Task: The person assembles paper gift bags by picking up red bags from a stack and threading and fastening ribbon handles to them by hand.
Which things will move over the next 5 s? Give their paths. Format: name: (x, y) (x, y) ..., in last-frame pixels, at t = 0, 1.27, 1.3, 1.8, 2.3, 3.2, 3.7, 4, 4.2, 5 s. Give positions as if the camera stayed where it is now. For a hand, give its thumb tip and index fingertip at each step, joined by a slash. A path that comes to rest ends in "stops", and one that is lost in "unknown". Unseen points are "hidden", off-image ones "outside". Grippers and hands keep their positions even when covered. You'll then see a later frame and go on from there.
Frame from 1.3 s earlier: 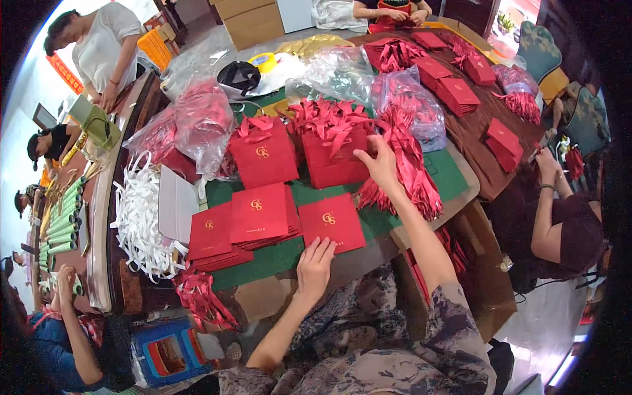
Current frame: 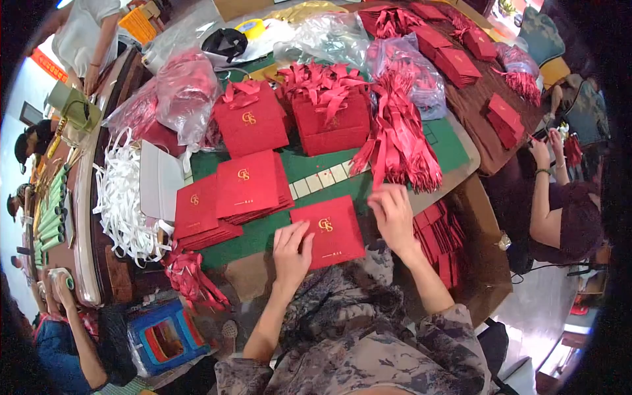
red paper gift bag with gold logo: (327, 232) (336, 250) (336, 250) (332, 250) (333, 251) (335, 246) (333, 248) (329, 244) (324, 239) (325, 235)
red satin ribbon handle: (379, 170) (374, 195) (374, 195) (371, 194) (371, 195) (377, 189) (375, 191) (347, 228) (359, 228) (347, 222)
left hand: (312, 235)/(309, 223) (332, 228)/(330, 219) (332, 228)/(330, 219) (327, 226)/(326, 218) (327, 225)/(326, 218) (335, 231)/(339, 227) (333, 228)/(333, 226) (326, 221)/(323, 218) (319, 215)/(316, 210) (322, 228)/(321, 220)
right hand: (372, 204)/(375, 199) (344, 224)/(348, 221) (343, 224)/(348, 221) (340, 224)/(345, 220) (337, 223)/(342, 218) (347, 219)/(352, 216) (336, 209)/(341, 209) (350, 201)/(354, 199) (357, 235)/(364, 229) (372, 227)/(375, 223)

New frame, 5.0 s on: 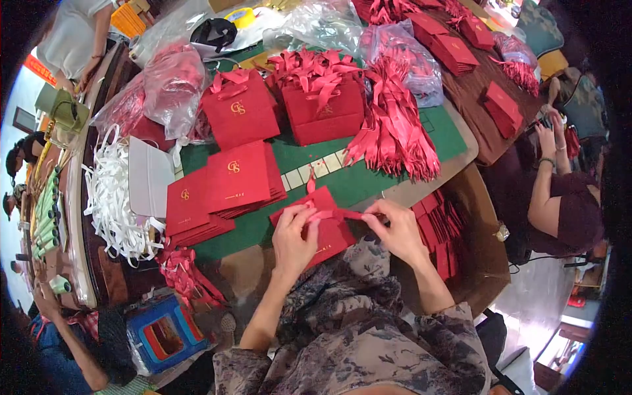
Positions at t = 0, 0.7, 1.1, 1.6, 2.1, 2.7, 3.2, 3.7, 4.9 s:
red paper gift bag with gold logo: (318, 227) (312, 230) (319, 236) (323, 237) (325, 238) (336, 235) (336, 235) (337, 222) (337, 241)
red satin ribbon handle: (341, 213) (306, 220) (313, 230) (318, 240) (322, 241) (321, 237) (325, 223) (328, 206) (324, 236)
left hand: (315, 220)/(314, 212) (285, 221)/(281, 208) (296, 222)/(292, 210) (301, 221)/(302, 216) (301, 221)/(299, 216) (302, 222)/(303, 221) (305, 221)/(306, 221) (304, 221)/(303, 216) (316, 220)/(308, 210)
right hand: (366, 218)/(369, 214) (338, 224)/(335, 216) (314, 223)/(315, 216) (316, 223)/(321, 220) (322, 224)/(325, 220) (320, 224)/(324, 221) (318, 226)/(323, 222) (318, 225)/(322, 219) (324, 214)/(333, 214)

